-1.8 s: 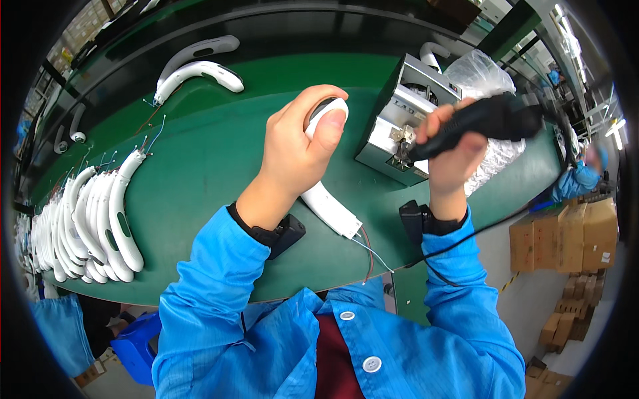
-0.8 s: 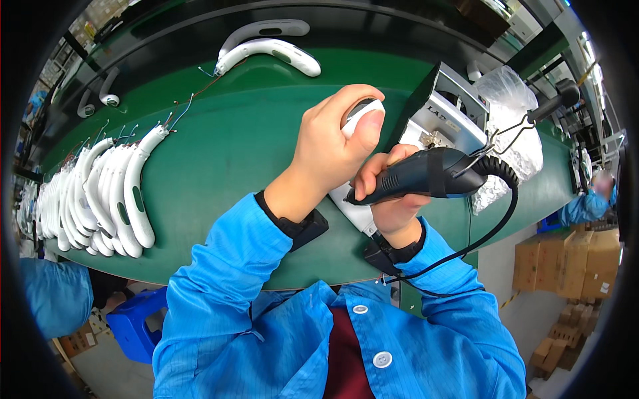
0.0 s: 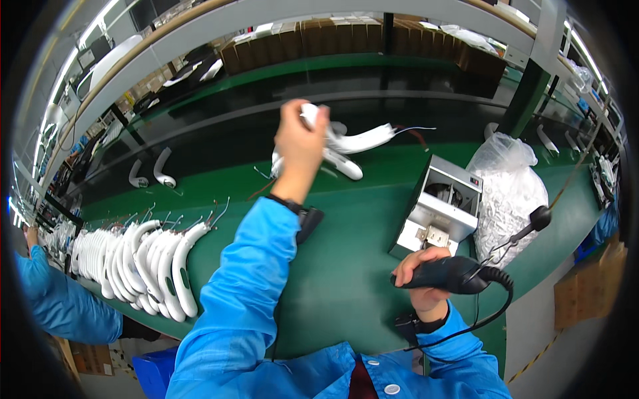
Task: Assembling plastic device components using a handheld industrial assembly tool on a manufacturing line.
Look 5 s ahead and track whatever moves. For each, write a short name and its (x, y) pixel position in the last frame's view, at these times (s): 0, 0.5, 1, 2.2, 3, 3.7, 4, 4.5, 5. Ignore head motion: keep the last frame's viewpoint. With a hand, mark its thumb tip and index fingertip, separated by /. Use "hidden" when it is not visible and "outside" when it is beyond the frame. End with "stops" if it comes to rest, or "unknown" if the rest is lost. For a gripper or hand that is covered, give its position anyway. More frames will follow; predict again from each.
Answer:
black electric screwdriver: (444, 275) (436, 268) (433, 257) (439, 248) (433, 255) (452, 251) (468, 251) (480, 222) (439, 251)
curved white plastic housing with wires: (344, 142) (438, 138) (438, 138) (438, 138) (438, 138) hidden hidden hidden hidden
pair of curved white plastic housings: (327, 153) (329, 142) (280, 137) (198, 276) stops
curved white plastic housing with wires: (160, 169) (160, 169) (160, 169) (160, 169) (207, 156) (302, 274) (321, 307) (347, 302) (337, 296)
left hand: (325, 114)/(305, 108) (323, 150)/(314, 134) (263, 156)/(268, 170) (236, 327)/(207, 299) (242, 175)/(229, 163) (249, 207)/(254, 213) (296, 241)/(292, 238) (358, 224)/(368, 202) (366, 214)/(372, 211)
right hand: (445, 301)/(421, 253) (425, 290)/(411, 249) (430, 283)/(410, 241) (446, 268)/(424, 226) (434, 276)/(422, 237) (453, 274)/(433, 229) (476, 264)/(457, 227) (484, 239)/(464, 202) (445, 271)/(417, 233)

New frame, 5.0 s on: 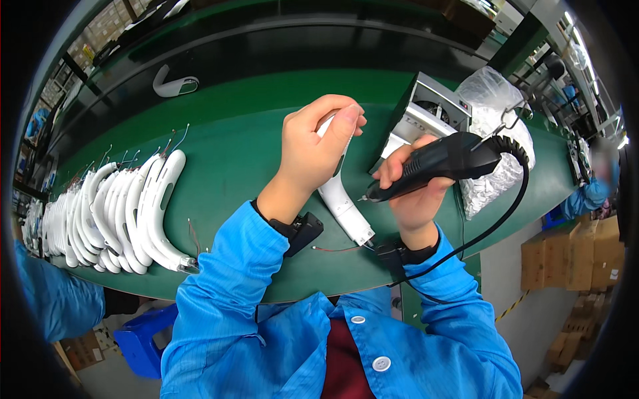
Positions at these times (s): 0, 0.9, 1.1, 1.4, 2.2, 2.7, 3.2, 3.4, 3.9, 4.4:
black electric screwdriver: (439, 163) (410, 163) (453, 168) (484, 136) (401, 178) (390, 176) (423, 197) (414, 185) (415, 178) (454, 177)
curved white plastic housing with wires: (332, 192) (323, 192) (327, 192) (332, 193) (314, 204) (305, 197) (337, 26) (389, 28) (404, 47) (404, 47)
curved white plastic housing with wires: (168, 86) (168, 86) (168, 86) (168, 86) (168, 86) (168, 86) (168, 86) (168, 86) (306, 24) (272, 252)
left hand: (354, 112)/(359, 113) (358, 115)/(360, 113) (362, 121)/(364, 118) (362, 125)/(366, 122) (364, 123)/(363, 120) (358, 123)/(349, 113) (297, 23)/(276, 18) (346, 72)/(340, 56) (241, 15)/(258, 22) (247, 126)/(283, 134)
right hand: (450, 184)/(411, 144) (420, 186)/(383, 149) (468, 193)/(430, 139) (492, 157)/(463, 116) (411, 209)/(374, 159) (413, 206)/(373, 157) (423, 228)/(387, 175) (416, 214)/(379, 169) (417, 209)/(380, 163) (470, 204)/(422, 158)

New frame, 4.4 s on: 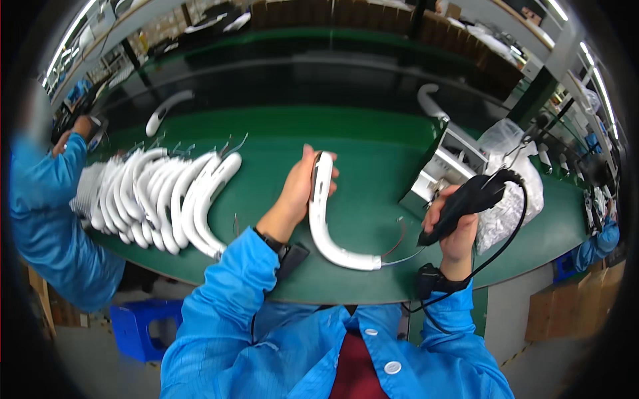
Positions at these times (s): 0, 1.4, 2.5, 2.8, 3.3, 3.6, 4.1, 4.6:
black electric screwdriver: (464, 204) (432, 205) (488, 191) (481, 165) (421, 209) (405, 207) (451, 221) (442, 207)
curved white plastic housing with wires: (324, 239) (356, 217) (357, 217) (360, 215) (353, 222) (349, 225) (333, 206) (407, 105)
curved white plastic housing with wires: (165, 108) (165, 108) (165, 108) (165, 108) (165, 108) (165, 108) (165, 108) (262, 93)
left hand: (306, 148)/(332, 161) (395, 156)/(395, 161) (389, 156)/(391, 161) (390, 155)/(392, 161) (393, 155)/(394, 161) (393, 153)/(392, 160) (367, 139)/(355, 136) (294, 105)/(285, 92)
right hand: (474, 223)/(441, 191) (452, 224)/(411, 188) (509, 213)/(481, 167) (491, 172)/(467, 154) (438, 232)/(400, 191) (411, 230)/(383, 194) (464, 247)/(431, 196) (449, 229)/(424, 190)

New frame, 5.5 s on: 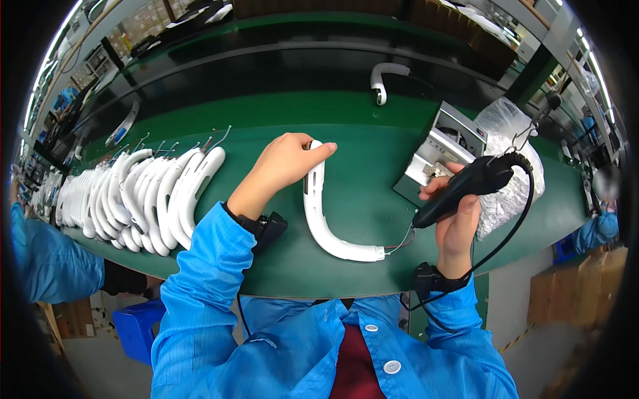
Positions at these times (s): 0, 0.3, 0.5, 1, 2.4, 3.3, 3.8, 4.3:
black electric screwdriver: (464, 188) (507, 179) (502, 167) (449, 193) (494, 158) (486, 148) (471, 140) (486, 148)
curved white plastic housing with wires: (321, 231) (337, 240) (359, 223) (362, 197) (370, 199) stops
left hand: (330, 149)/(310, 158) (350, 153)/(344, 161) (380, 146)/(379, 151) (394, 146)/(397, 154) (393, 147)/(394, 155) unknown
right hand: (480, 201)/(451, 166) (523, 195)/(498, 159) (514, 177)/(489, 146) (466, 212)/(429, 174) (508, 175)/(479, 141) (495, 163)/(472, 132) (476, 149)/(455, 132) (492, 158)/(467, 140)

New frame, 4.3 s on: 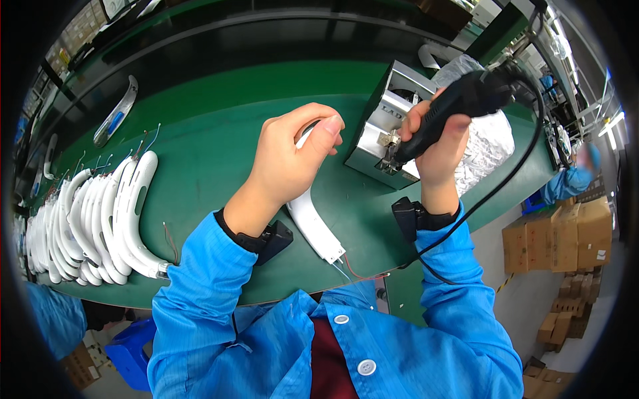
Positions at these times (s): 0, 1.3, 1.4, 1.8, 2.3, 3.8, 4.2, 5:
black electric screwdriver: (454, 112) (464, 123) (470, 129) (445, 102) (445, 101) (468, 136) (443, 101) (371, 196)
right hand: (464, 125)/(428, 102) (483, 142)/(443, 101) (488, 154)/(448, 103) (455, 115)/(420, 88) (465, 97)/(428, 92) (478, 168)/(441, 112) (451, 109)/(421, 100) (381, 230)/(335, 176)

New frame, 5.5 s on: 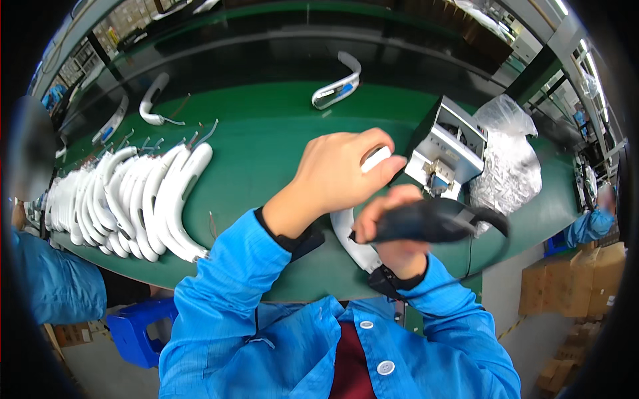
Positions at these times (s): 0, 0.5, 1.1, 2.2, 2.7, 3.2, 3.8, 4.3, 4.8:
black electric screwdriver: (419, 221) (459, 201) (456, 188) (450, 181) (445, 183) (452, 170) (519, 179) (481, 152) (507, 176)
curved white plastic housing with wires: (344, 227) (287, 31) (372, 45) stops
open curved housing with blue battery: (339, 86) (339, 86) (339, 53) hidden hidden hidden hidden hidden hidden
curved white plastic housing with wires: (150, 101) (150, 101) (150, 101) (150, 101) (227, 67) (297, 225) (319, 221) (362, 207) (360, 206)
left hand: (391, 162)/(380, 152) (278, 55)/(268, 46) (334, 74)/(321, 57) (136, 119)/(134, 114) (227, 88)/(231, 87) (300, 256)/(297, 241) (365, 167)/(362, 151) (392, 134)/(395, 139) (392, 135)/(391, 140)
right hand: (439, 254)/(396, 196) (465, 231)/(444, 176) (467, 208)/(446, 167) (454, 204)/(435, 160) (438, 204)/(423, 161) (446, 189)/(429, 151) (530, 197)/(505, 150) (487, 158)/(464, 139) (516, 202)/(490, 147)

